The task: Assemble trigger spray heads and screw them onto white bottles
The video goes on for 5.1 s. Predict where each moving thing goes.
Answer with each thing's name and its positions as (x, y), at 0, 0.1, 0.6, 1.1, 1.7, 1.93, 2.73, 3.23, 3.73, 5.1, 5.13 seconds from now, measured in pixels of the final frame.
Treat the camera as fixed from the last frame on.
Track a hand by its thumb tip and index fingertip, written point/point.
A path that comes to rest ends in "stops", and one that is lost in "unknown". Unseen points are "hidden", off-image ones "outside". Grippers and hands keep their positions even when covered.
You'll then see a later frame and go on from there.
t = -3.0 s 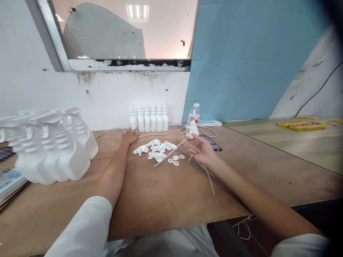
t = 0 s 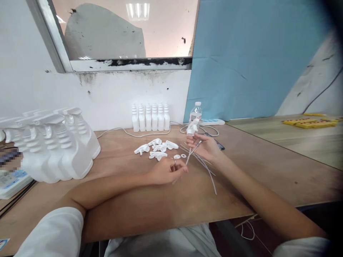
white trigger spray head: (192, 128) (195, 127) (199, 124) (194, 128) (168, 162) (168, 163) (160, 166) (163, 169) (163, 169) (159, 168) (159, 168)
pen-like pick tool: (196, 147) (198, 146) (200, 138) (210, 139) (183, 161) (182, 163) (198, 154) (200, 166) (193, 168) (189, 167) (189, 166)
thin translucent dip tube: (186, 163) (187, 162) (207, 166) (209, 168) hidden hidden hidden hidden hidden hidden hidden
small white ring gasket: hidden hidden hidden hidden hidden hidden (165, 160) (169, 164) (172, 162) (163, 161) (163, 161)
left hand: (186, 168)/(185, 173) (185, 173)/(185, 178) (182, 169)/(182, 174) (181, 165)/(181, 169) (166, 144)/(175, 153) (170, 148)/(174, 152) (171, 150)/(166, 159) (175, 152)/(168, 158) (176, 152)/(170, 158) (171, 154)/(168, 159) (171, 154)/(169, 159)
right hand: (192, 135)/(193, 132) (195, 132)/(197, 131) (201, 127)/(201, 132) (195, 131)/(195, 132) (185, 156)/(168, 151) (184, 158)/(168, 152) (192, 144)/(183, 154) (180, 159)/(181, 166) (175, 159)/(185, 169) (172, 163)/(164, 166) (172, 162)/(165, 166)

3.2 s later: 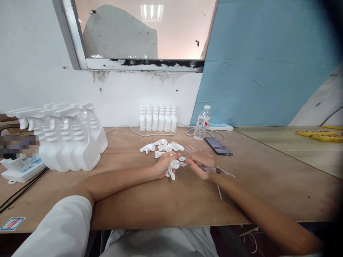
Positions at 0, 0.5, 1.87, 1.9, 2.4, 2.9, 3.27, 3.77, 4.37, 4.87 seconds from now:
white trigger spray head: (173, 168) (173, 168) (168, 166) (168, 166) (172, 168) (179, 177) (165, 175) stops
white trigger spray head: hidden hidden hidden hidden hidden hidden hidden hidden (94, 114) (152, 113)
white plastic bottle: (88, 150) (88, 150) (88, 150) (88, 150) (88, 150) (88, 150) (88, 150) (88, 150) (96, 148) (150, 167)
pen-like pick tool: (208, 169) (200, 171) (197, 169) (197, 168) (206, 150) (208, 149) (210, 149) (206, 149) (206, 147) (181, 127)
left hand: (182, 153)/(175, 159) (183, 154)/(176, 159) (177, 155)/(175, 160) (178, 155)/(175, 160) (181, 155)/(180, 161) (183, 170)/(184, 169) (171, 156)/(177, 152) unknown
right hand: (188, 161)/(188, 167) (183, 159)/(192, 170) (179, 163)/(171, 166) (179, 163)/(172, 166) (195, 140)/(186, 154) (200, 135)/(193, 148) (201, 135)/(193, 147) (197, 137)/(190, 149) (196, 137)/(190, 149) (165, 130)/(161, 127)

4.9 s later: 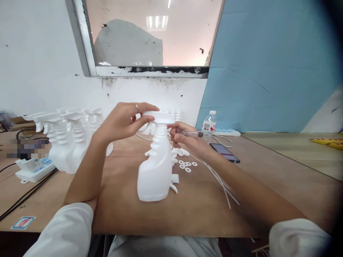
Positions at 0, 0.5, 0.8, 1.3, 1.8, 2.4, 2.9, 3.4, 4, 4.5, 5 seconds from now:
white trigger spray head: (159, 119) (190, 102) (191, 103) (178, 109) (184, 118) (189, 139) (276, 117) (234, 94) (250, 89) (231, 86) hidden
white plastic bottle: (156, 171) (163, 146) (159, 140) (153, 142) (152, 148) (139, 135) (132, 130) (138, 122) (144, 122) stops
pen-like pick tool: (188, 133) (206, 114) (202, 119) (191, 125) (197, 123) (200, 134) (226, 101) (255, 107) (274, 105) (253, 104) hidden
thin translucent dip tube: hidden hidden hidden hidden hidden hidden (199, 114) (213, 121) (222, 118) (215, 119) hidden
left hand: (152, 117)/(157, 112) (164, 132)/(161, 119) (155, 146)/(157, 131) (146, 147)/(152, 138) (140, 148)/(153, 142) (135, 126)/(139, 138) (132, 120)/(139, 131) (136, 125)/(131, 122) (143, 130)/(139, 125) (143, 135)/(142, 135) (140, 138)/(144, 135)
right hand: (172, 135)/(168, 132) (183, 109)/(185, 114) (181, 111)/(184, 116) (174, 126)/(174, 114) (180, 125)/(177, 120) (187, 137)/(179, 132) (255, 116)/(239, 106) (234, 107)/(226, 96) (250, 104)/(242, 93) (235, 99)/(229, 86) unknown

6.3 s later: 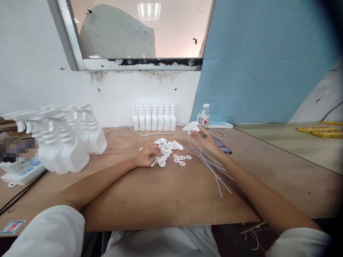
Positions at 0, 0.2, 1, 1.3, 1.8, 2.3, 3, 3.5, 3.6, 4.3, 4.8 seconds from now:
white trigger spray head: (158, 161) (156, 159) (149, 157) stops
white trigger spray head: (191, 128) (188, 128) (164, 160) (161, 159) (166, 165) (165, 163) (162, 161) (160, 160) (159, 161) (168, 170) (174, 180)
pen-like pick tool: (202, 133) (201, 134) (185, 156) (193, 147) (195, 163) (193, 158) (191, 155) (183, 169) (182, 170) (201, 146) (198, 146)
left hand: (155, 158)/(160, 159) (155, 150)/(158, 155) (166, 149)/(170, 159) (162, 147)/(163, 161) (171, 153)/(165, 159) (170, 153)/(165, 158) (167, 153)/(165, 160) (165, 151)/(163, 160) (165, 150)/(163, 160) (174, 158)/(169, 163) (180, 175)/(181, 174)
right hand: (193, 130)/(193, 130) (191, 130)/(191, 134) (172, 154)/(174, 161) (191, 136)/(181, 149) (175, 158)/(184, 164) (174, 154)/(179, 163) (172, 152)/(176, 160) (170, 163)/(163, 159) (169, 163)/(162, 158) (187, 140)/(182, 147) (185, 141)/(183, 150)

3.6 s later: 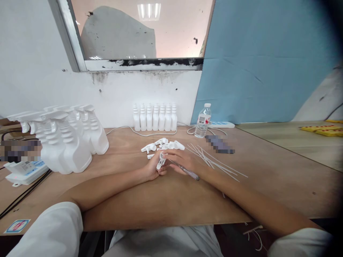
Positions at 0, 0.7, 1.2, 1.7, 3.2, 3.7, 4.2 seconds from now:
white trigger spray head: (161, 161) (170, 170) (176, 180) (170, 174) stops
white trigger spray head: (86, 110) (86, 110) (86, 110) (123, 108) (165, 135) (175, 148) (187, 130)
white plastic bottle: (98, 138) (98, 138) (98, 138) (105, 146) (148, 206) (163, 213) (159, 173)
pen-like pick tool: (184, 169) (203, 146) (199, 146) (198, 147) (194, 150) (194, 152) (202, 142)
left hand: (166, 150)/(165, 160) (176, 158)/(170, 163) (182, 175)/(182, 174) (130, 107)/(129, 103) (160, 127)/(157, 126) (173, 141)/(170, 141) (174, 155)/(170, 146)
right hand: (171, 163)/(163, 158) (189, 139)/(183, 147) (186, 141)/(184, 149) (186, 142)/(184, 150) (182, 148)/(170, 152) (190, 162)/(170, 153) (185, 138)/(182, 137)

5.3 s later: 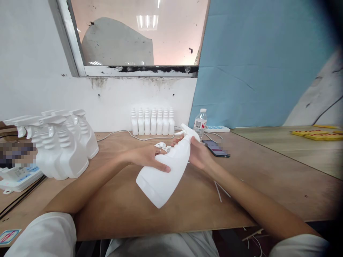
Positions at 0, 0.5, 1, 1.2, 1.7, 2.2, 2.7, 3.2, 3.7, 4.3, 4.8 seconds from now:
white trigger spray head: (167, 179) (167, 179) (167, 179) (167, 179) (167, 179) (167, 179) (167, 179) (161, 176) (154, 173) stops
white trigger spray head: (189, 133) (225, 129) (301, 121) (273, 116) (257, 117) (232, 119) (181, 132) (179, 143) (166, 166) (166, 166) (169, 164)
white plastic bottle: (163, 175) (156, 162) (149, 132) (159, 122) (167, 126) stops
pen-like pick tool: hidden hidden (279, 123) (257, 128) (252, 130) (240, 135) (204, 133) (201, 142) (198, 145) (183, 162) (184, 166)
thin translucent dip tube: hidden hidden (247, 138) (233, 138) (219, 143) (208, 156) (202, 168) (204, 177) (214, 188) stops
left hand: (170, 171)/(170, 162) (161, 151)/(164, 162) (152, 125)/(151, 127) (158, 126)/(154, 120) (164, 130)/(162, 124) unknown

